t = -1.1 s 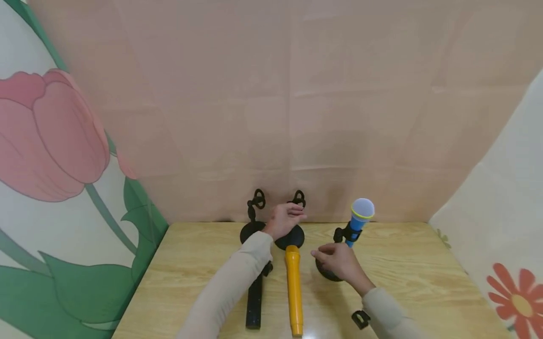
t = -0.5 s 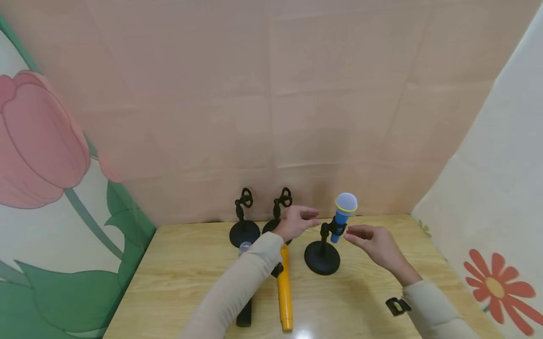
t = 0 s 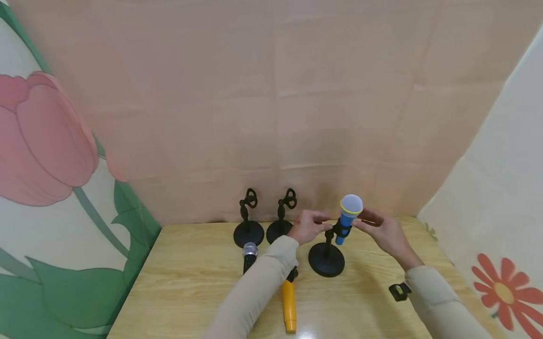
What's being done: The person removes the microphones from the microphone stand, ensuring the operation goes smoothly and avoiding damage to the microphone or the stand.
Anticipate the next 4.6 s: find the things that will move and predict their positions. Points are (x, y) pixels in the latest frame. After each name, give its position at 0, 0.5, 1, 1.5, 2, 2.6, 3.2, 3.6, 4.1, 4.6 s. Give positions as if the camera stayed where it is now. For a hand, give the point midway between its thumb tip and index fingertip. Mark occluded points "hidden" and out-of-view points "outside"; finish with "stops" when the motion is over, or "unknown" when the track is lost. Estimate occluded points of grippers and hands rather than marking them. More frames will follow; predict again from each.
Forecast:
blue toy microphone: (347, 218) (347, 218) (347, 218) (348, 214) (348, 212) (350, 207) (352, 202) (356, 197) (359, 194) (357, 205)
right hand: (366, 215) (360, 215) (359, 214) (361, 209) (361, 208) (363, 205) (366, 200) (370, 195) (374, 191) (371, 200)

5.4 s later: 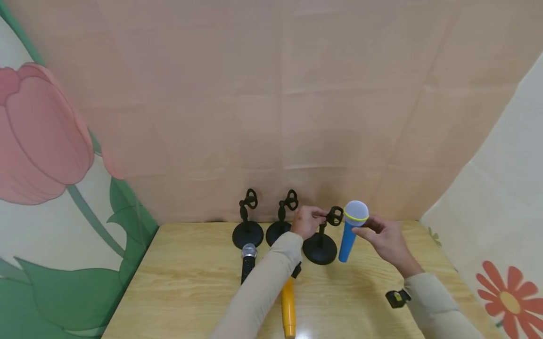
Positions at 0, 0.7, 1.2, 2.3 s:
blue toy microphone: (351, 230) (342, 251) (337, 264) (331, 280)
black round-base microphone stand: (322, 234) (321, 231) (321, 228) (320, 224)
right hand: (364, 225) (353, 241) (346, 251) (337, 266)

